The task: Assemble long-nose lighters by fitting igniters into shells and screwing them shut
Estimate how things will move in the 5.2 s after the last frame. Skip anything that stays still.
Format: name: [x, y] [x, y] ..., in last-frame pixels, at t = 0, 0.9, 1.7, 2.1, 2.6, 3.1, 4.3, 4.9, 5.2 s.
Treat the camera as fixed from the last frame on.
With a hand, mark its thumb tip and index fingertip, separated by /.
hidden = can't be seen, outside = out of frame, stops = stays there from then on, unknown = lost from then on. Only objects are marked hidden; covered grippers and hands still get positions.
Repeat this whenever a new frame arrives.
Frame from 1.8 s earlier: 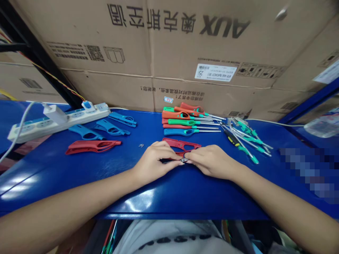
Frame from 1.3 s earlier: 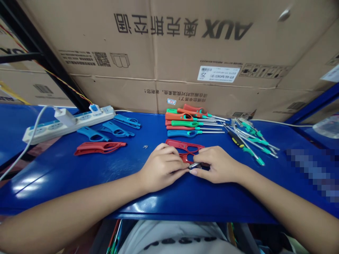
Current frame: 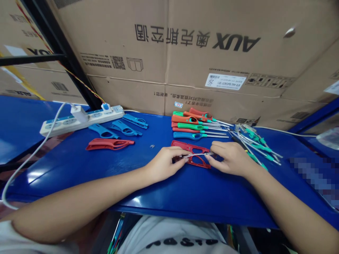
metal nozzle tube with wired igniter: [204, 154] [207, 155] [208, 156] [206, 157] [208, 157] [207, 157] [209, 167] [208, 164] [203, 165]
right hand: [206, 155]/[214, 159] [212, 157]/[218, 162] [209, 159]/[213, 161] [213, 157]/[210, 159] [209, 161]/[212, 160] [210, 159]/[213, 166] [214, 172]/[216, 172] [210, 168]/[214, 167] [204, 165]/[217, 165]

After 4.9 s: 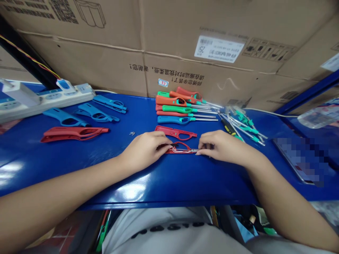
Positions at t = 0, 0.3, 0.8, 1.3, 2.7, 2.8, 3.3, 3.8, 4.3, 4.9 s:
metal nozzle tube with wired igniter: [193, 150] [188, 152] [186, 149] stops
left hand: [170, 145]/[173, 147] [170, 146]/[174, 147] [169, 146]/[174, 146] [169, 145]/[173, 146] [166, 154]/[167, 150] [167, 153]/[168, 149] [172, 152]/[177, 147] [172, 153]/[179, 139] [174, 154]/[179, 145] [175, 153]/[181, 146]
right hand: [196, 154]/[200, 153] [190, 152]/[204, 151] [190, 152]/[186, 149] [188, 153]/[190, 152] [188, 153]/[191, 152] [188, 154]/[191, 151] [189, 154]/[192, 151] [189, 150]/[192, 151] [187, 151]/[185, 148] [189, 153]/[185, 148]

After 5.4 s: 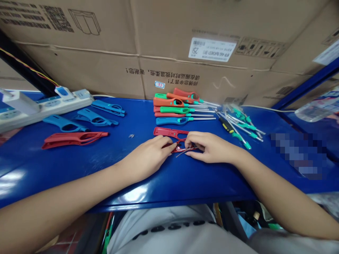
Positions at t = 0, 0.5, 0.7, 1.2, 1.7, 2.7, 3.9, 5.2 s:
left hand: [171, 154]/[177, 147] [171, 154]/[180, 146] [170, 154]/[181, 148] [170, 153]/[182, 150] [170, 154]/[182, 151] [170, 154]/[182, 151] stops
right hand: [189, 153]/[188, 151] [189, 151]/[189, 151] [189, 146]/[188, 145] [188, 147]/[187, 150] [190, 151]/[187, 151] [190, 154]/[182, 153] stops

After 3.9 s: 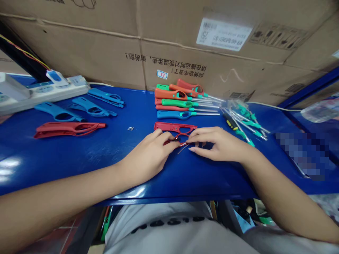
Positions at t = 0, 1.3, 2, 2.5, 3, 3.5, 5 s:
metal nozzle tube with wired igniter: [185, 145] [184, 145] [185, 144] [186, 143] [187, 143] [187, 143] [209, 144]
right hand: [193, 151]/[186, 148] [192, 151]/[185, 149] [192, 151]/[185, 150] [192, 150]/[187, 148] [193, 149]/[187, 149] [193, 146]/[186, 145] [244, 132]/[239, 132]

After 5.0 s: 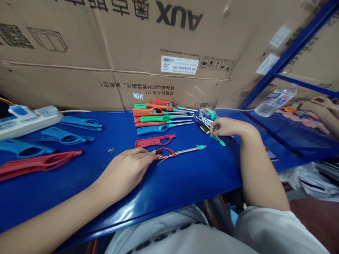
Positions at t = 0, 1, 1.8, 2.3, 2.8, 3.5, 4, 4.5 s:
metal nozzle tube with wired igniter: [185, 151] [186, 150] [185, 151] [184, 151] [181, 152] [171, 156] [166, 159] [166, 159]
red lighter shell half: [160, 154] [161, 154] [160, 154] [160, 154] [158, 157] [156, 158] [154, 159] [153, 160]
small green plastic trigger: hidden hidden [195, 128] [184, 137] [179, 139] [164, 154] [161, 156] [160, 156]
right hand: [214, 135]/[212, 135] [213, 137]/[215, 136] [193, 131]/[194, 130] [185, 140]/[182, 131] [180, 142]/[185, 143] [171, 154]/[171, 155] [168, 156]/[168, 158] [166, 157]/[168, 160]

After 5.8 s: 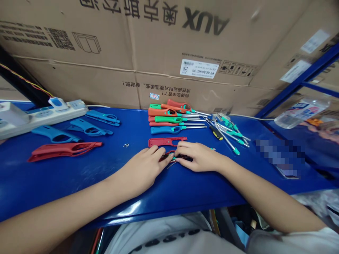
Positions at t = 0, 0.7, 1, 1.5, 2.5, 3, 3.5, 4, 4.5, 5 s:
metal nozzle tube with wired igniter: hidden [183, 157] [183, 158] [183, 158] [183, 158] [186, 155] [197, 153] stops
left hand: [158, 164]/[172, 156] [166, 162]/[167, 161] [162, 162]/[171, 156] [161, 164]/[176, 161] [160, 164]/[175, 161] [160, 163]/[176, 161] [162, 162]/[175, 159] [163, 161]/[174, 158] stops
right hand: [178, 160]/[176, 160] [181, 160]/[182, 158] [182, 160]/[183, 158] [187, 162]/[182, 161] [186, 164]/[181, 162] [188, 154]/[183, 156] [218, 119]/[216, 116] [223, 121]/[219, 120] [221, 124]/[221, 125] [223, 120]/[225, 122]

